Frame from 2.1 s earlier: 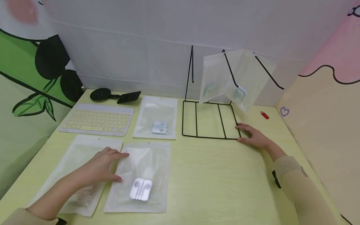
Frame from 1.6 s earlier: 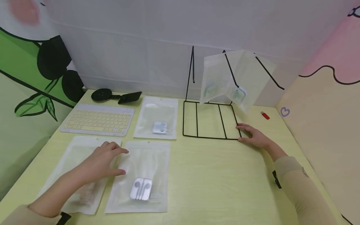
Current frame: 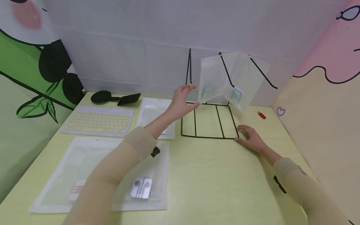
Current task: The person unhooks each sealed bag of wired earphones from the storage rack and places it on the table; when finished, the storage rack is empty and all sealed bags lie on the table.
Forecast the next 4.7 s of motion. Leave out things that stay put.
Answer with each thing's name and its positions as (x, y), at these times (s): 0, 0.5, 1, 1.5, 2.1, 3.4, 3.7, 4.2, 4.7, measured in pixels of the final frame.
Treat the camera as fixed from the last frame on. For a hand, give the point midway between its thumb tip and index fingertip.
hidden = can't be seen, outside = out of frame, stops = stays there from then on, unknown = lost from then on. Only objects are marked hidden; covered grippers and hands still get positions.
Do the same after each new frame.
sealed bag with teal earphones: (214, 78) (214, 78) (214, 78) (215, 78) (213, 78) (213, 84) (212, 84) (213, 85) (212, 87)
left hand: (193, 95) (199, 89) (201, 86) (201, 86) (202, 85) (200, 90) (200, 90) (200, 92) (199, 94)

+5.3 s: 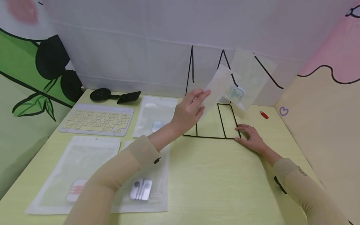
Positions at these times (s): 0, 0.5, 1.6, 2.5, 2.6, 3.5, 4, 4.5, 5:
sealed bag with teal earphones: (215, 91) (215, 95) (214, 101) (198, 113) (197, 117) (193, 153) (196, 156) (194, 172) (197, 181)
left hand: (201, 99) (199, 103) (196, 109) (179, 123) (178, 126) (180, 147) (180, 150) (176, 164) (180, 171)

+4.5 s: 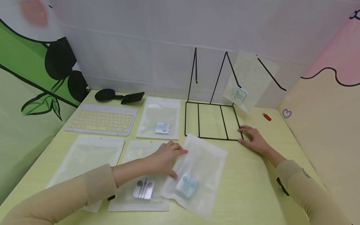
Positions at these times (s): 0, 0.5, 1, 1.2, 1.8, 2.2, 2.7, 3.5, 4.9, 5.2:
sealed bag with teal earphones: (196, 173) (199, 181) (200, 178) stops
sealed bag with blue earphones: (251, 81) (251, 81) (251, 81) (251, 81) (251, 81) (251, 81) (251, 81) (251, 81) (253, 88) (256, 92)
left hand: (178, 164) (182, 171) (181, 172) (184, 163) (184, 126) stops

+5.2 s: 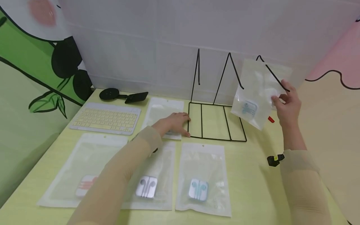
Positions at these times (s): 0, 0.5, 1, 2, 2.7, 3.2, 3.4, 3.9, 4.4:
sealed bag with blue earphones: (260, 93) (266, 101) (271, 111) (283, 134) (266, 162) (261, 171) (260, 174) (255, 177) (255, 180)
right hand: (270, 89) (278, 96) (286, 107) (303, 128) (283, 149) (273, 155) (270, 157) (260, 164) (257, 169)

